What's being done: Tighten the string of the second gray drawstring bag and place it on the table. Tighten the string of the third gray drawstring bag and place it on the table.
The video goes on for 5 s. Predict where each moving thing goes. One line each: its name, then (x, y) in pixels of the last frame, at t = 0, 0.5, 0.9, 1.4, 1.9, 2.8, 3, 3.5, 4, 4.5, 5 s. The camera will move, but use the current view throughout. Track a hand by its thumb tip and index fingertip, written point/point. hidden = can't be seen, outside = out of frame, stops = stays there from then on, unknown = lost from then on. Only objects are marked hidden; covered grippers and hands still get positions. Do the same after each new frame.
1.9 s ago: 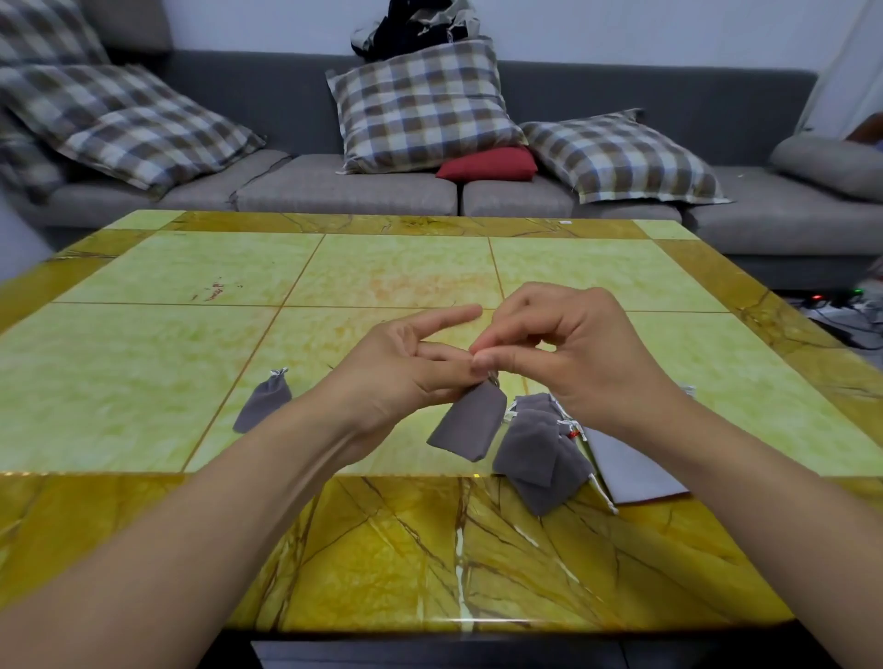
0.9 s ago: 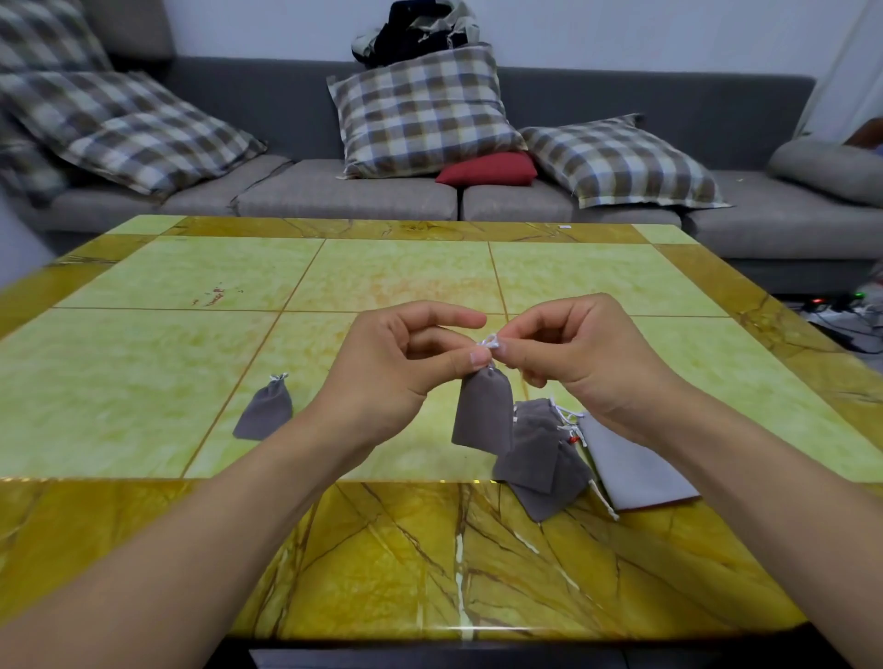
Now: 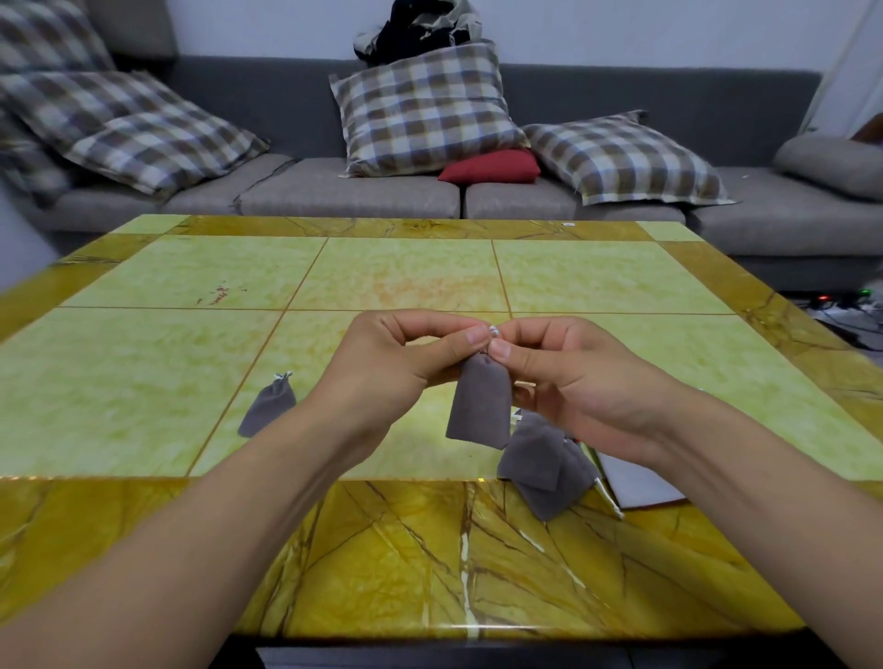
small gray drawstring bag: (481, 401) (484, 405) (488, 412) (490, 384) (480, 369) (411, 366) (411, 366) (411, 366) (411, 366) hidden hidden
small gray drawstring bag: (531, 452) (531, 452) (531, 452) (531, 452) (531, 452) (506, 415) (485, 385) (496, 348) (493, 325) (492, 380) (482, 366)
left hand: (482, 334)/(489, 329) (481, 345)/(490, 340) (482, 368)/(496, 362) (481, 346)/(502, 339) (462, 321)/(469, 328) (475, 370)/(452, 320) (475, 347)/(477, 372) (448, 309)/(466, 349) (408, 261)/(411, 309) (442, 268)/(447, 311) (448, 306)/(447, 283)
right hand: (493, 351)/(477, 362) (485, 351)/(468, 368) (482, 340)/(472, 366) (496, 326)/(489, 339) (507, 321)/(503, 335) (512, 394)/(522, 392) (497, 358)/(496, 349) (514, 313)/(525, 359) (537, 279)/(562, 323) (511, 288)/(558, 328) (505, 306)/(501, 258)

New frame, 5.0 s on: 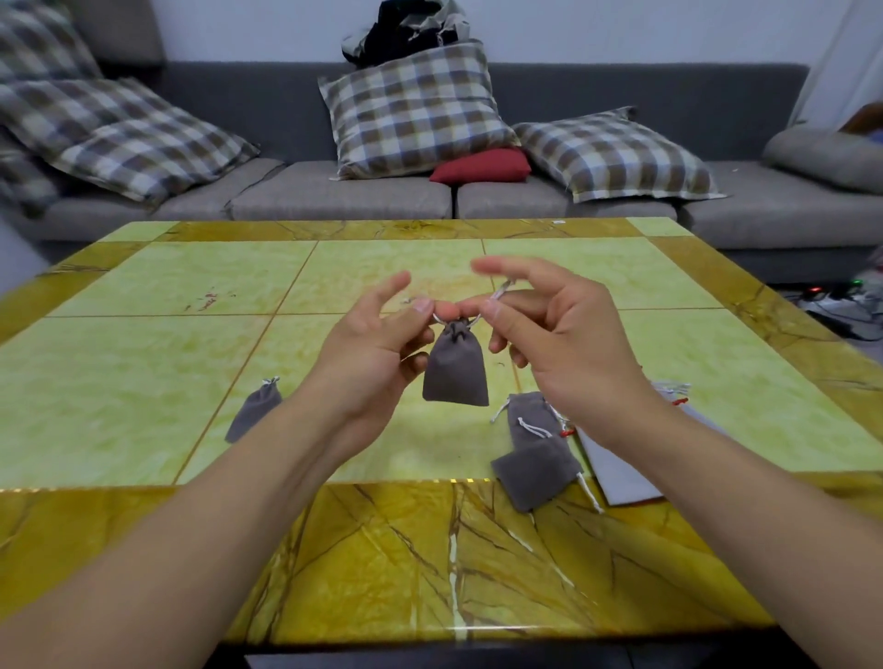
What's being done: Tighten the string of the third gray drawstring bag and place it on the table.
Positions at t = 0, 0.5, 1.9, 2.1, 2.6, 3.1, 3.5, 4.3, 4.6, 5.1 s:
small gray drawstring bag: (455, 367) (484, 400) (490, 349) (478, 405) (483, 420) (492, 414) (493, 408) (478, 394) (483, 273) (458, 359)
left hand: (429, 307)/(429, 284) (470, 330)/(485, 331) (470, 353)/(476, 345) (474, 373)/(480, 365) (473, 353)/(476, 341) (475, 363)/(478, 334) (465, 353)/(469, 324) (437, 329)/(458, 327) (430, 296)/(458, 312) (414, 269)/(417, 290)
right hand: (485, 305)/(480, 257) (467, 326)/(463, 313) (480, 377)/(469, 333) (473, 393)/(466, 374) (466, 369)/(470, 366) (467, 356)/(480, 364) (472, 341)/(470, 342) (490, 329)/(474, 349) (528, 276)/(530, 297) (505, 266)/(525, 290)

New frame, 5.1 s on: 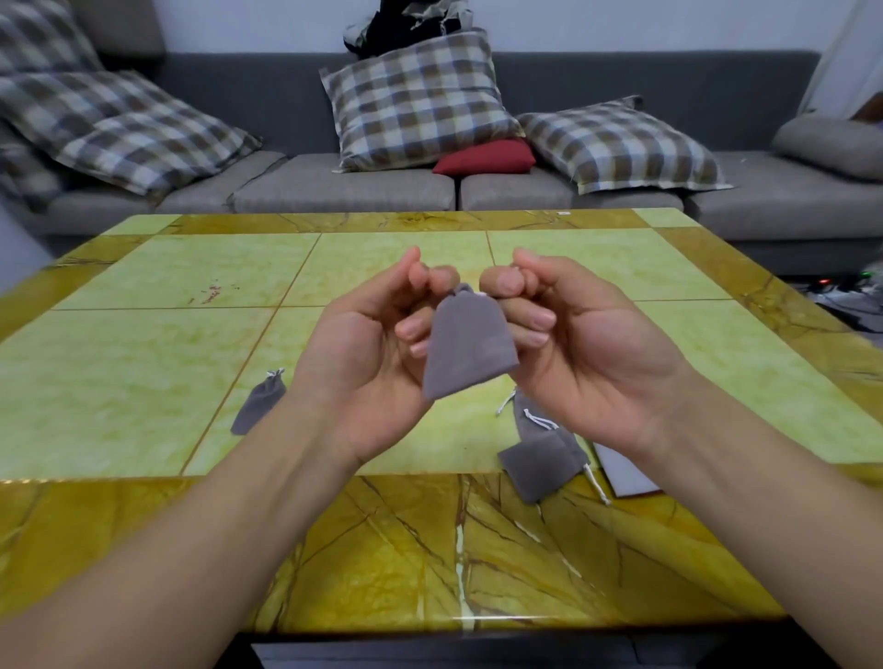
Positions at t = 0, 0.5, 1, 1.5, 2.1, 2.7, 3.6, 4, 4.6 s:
small gray drawstring bag: (469, 345) (469, 381) (461, 365) (440, 382) (445, 406) (447, 421) (445, 416) (481, 414) (476, 390)
left hand: (421, 256)/(425, 278) (469, 322)/(487, 314) (449, 331)/(461, 304) (457, 327)/(474, 361) (462, 340)/(474, 348) (461, 361)/(481, 371) (471, 347)/(467, 345) (485, 345)/(482, 305) (468, 321)/(466, 290)
right hand: (515, 253)/(535, 278) (473, 322)/(489, 307) (479, 347)/(482, 351) (473, 347)/(481, 357) (472, 354)/(457, 331) (472, 364)/(473, 362) (475, 356)/(467, 350) (487, 329)/(485, 327) (485, 320)/(483, 323)

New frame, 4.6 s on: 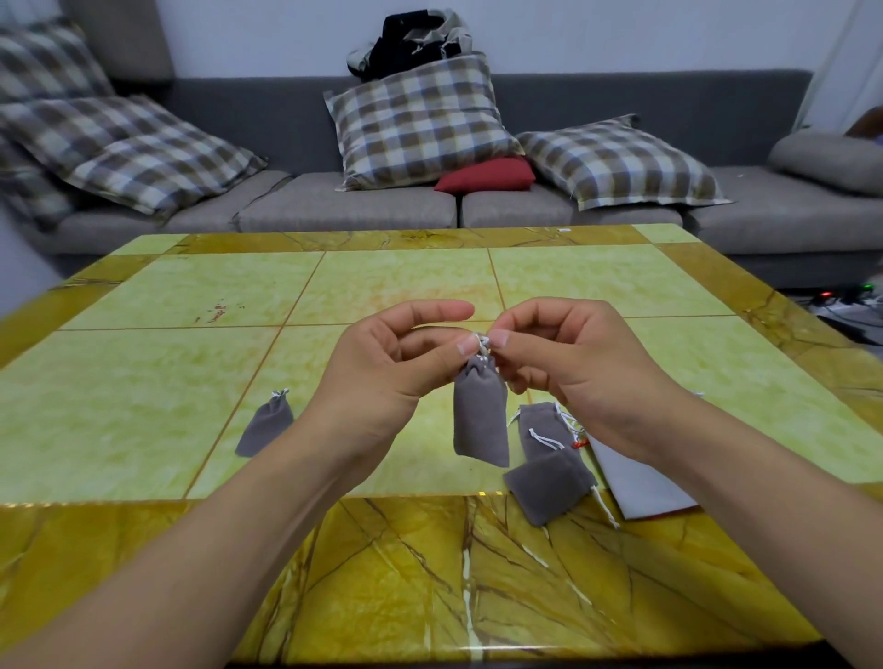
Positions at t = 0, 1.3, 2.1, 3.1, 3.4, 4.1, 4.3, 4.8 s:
small gray drawstring bag: (481, 412) (464, 408) (493, 424) (493, 432) (498, 431) (489, 414) (484, 419) (498, 419)
left hand: (473, 344)/(471, 312) (467, 341)/(472, 323) (473, 355)/(479, 339) (471, 360)/(480, 344) (473, 364)/(482, 352) (462, 340)/(476, 330) (463, 341)/(477, 336) (480, 336)/(490, 331)
right hand: (490, 343)/(488, 345) (478, 355)/(465, 356) (491, 360)/(473, 376) (475, 362)/(465, 388) (478, 348)/(460, 371) (493, 344)/(467, 355) (492, 348)/(481, 357) (496, 345)/(496, 345)

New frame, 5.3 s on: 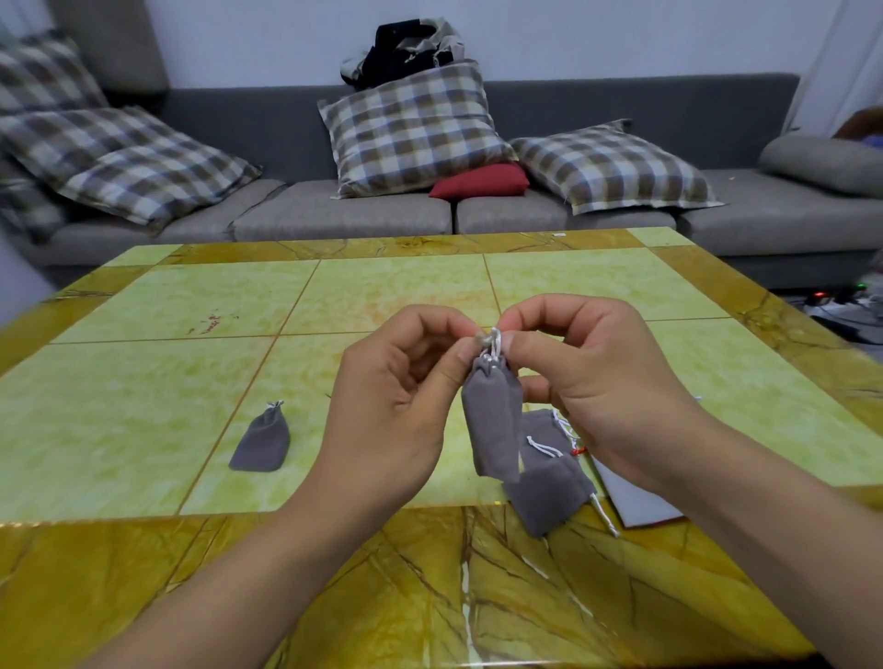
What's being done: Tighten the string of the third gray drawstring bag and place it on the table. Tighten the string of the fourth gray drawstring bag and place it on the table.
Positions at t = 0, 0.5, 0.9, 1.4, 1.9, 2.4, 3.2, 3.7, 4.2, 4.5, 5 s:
small gray drawstring bag: (493, 418) (457, 425) (447, 419) (445, 427) (454, 434) (452, 428) (429, 421) (456, 396) (423, 383) (321, 412) (343, 432)
small gray drawstring bag: (548, 497) (548, 497) (548, 497) (548, 497) (548, 497) (548, 497) (548, 497) (548, 497) (548, 497) (548, 497) (509, 470)
left hand: (474, 342)/(484, 340) (479, 342)/(484, 325) (470, 340)/(477, 323) (468, 341)/(478, 323) (464, 343)/(476, 314) (462, 347)/(473, 331) (449, 329)/(458, 305) (434, 311)/(439, 297) (459, 395)/(425, 339) (334, 426)/(293, 387) (527, 445)/(488, 421)
right hand: (490, 341)/(493, 346) (486, 339)/(487, 345) (482, 343)/(482, 338) (483, 342)/(478, 349) (482, 350)/(487, 356) (487, 351)/(472, 341) (491, 348)/(488, 357) (498, 325)/(494, 335) (483, 347)/(476, 349) (527, 418)/(534, 408) (498, 408)/(509, 419)

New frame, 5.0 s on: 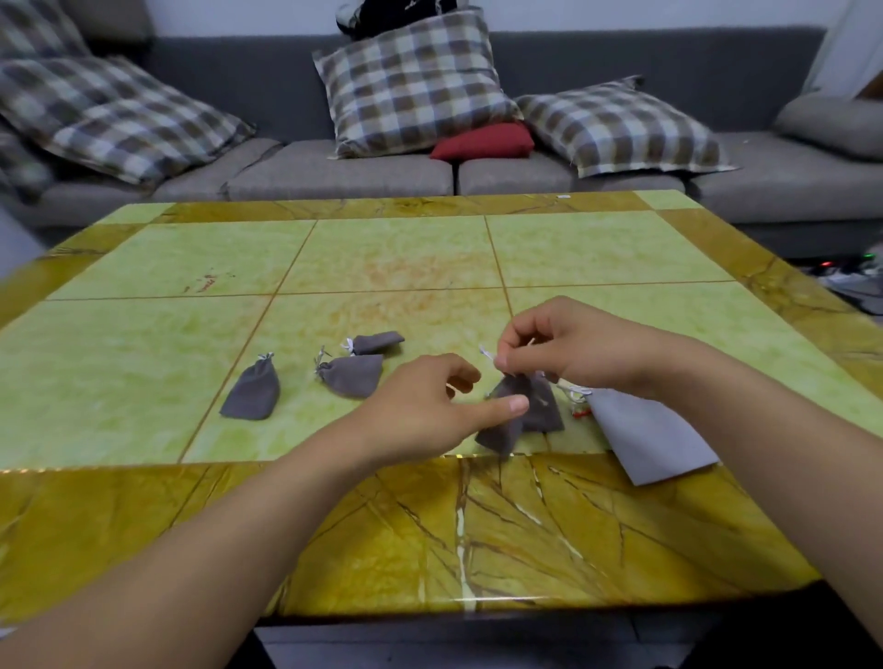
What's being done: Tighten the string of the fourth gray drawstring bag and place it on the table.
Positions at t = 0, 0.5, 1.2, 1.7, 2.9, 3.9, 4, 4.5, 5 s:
small gray drawstring bag: (505, 418) (459, 362) (455, 304) (470, 355) (498, 411) (448, 365) (455, 360) (481, 363) (465, 385)
left hand: (523, 397)/(485, 376) (455, 299)/(472, 307) (375, 258)/(405, 256) (436, 259)/(480, 294) (489, 320)/(519, 354) (468, 309)/(478, 308) (472, 314)/(476, 308) (469, 299)/(478, 277) (470, 309)/(471, 296)
right hand: (496, 362)/(506, 373) (491, 333)/(492, 354) (527, 242)/(541, 277) (490, 278)/(483, 314) (480, 314)/(500, 329) (467, 352)/(455, 321) (467, 346)/(464, 341) (472, 309)/(459, 294) (479, 318)/(461, 339)

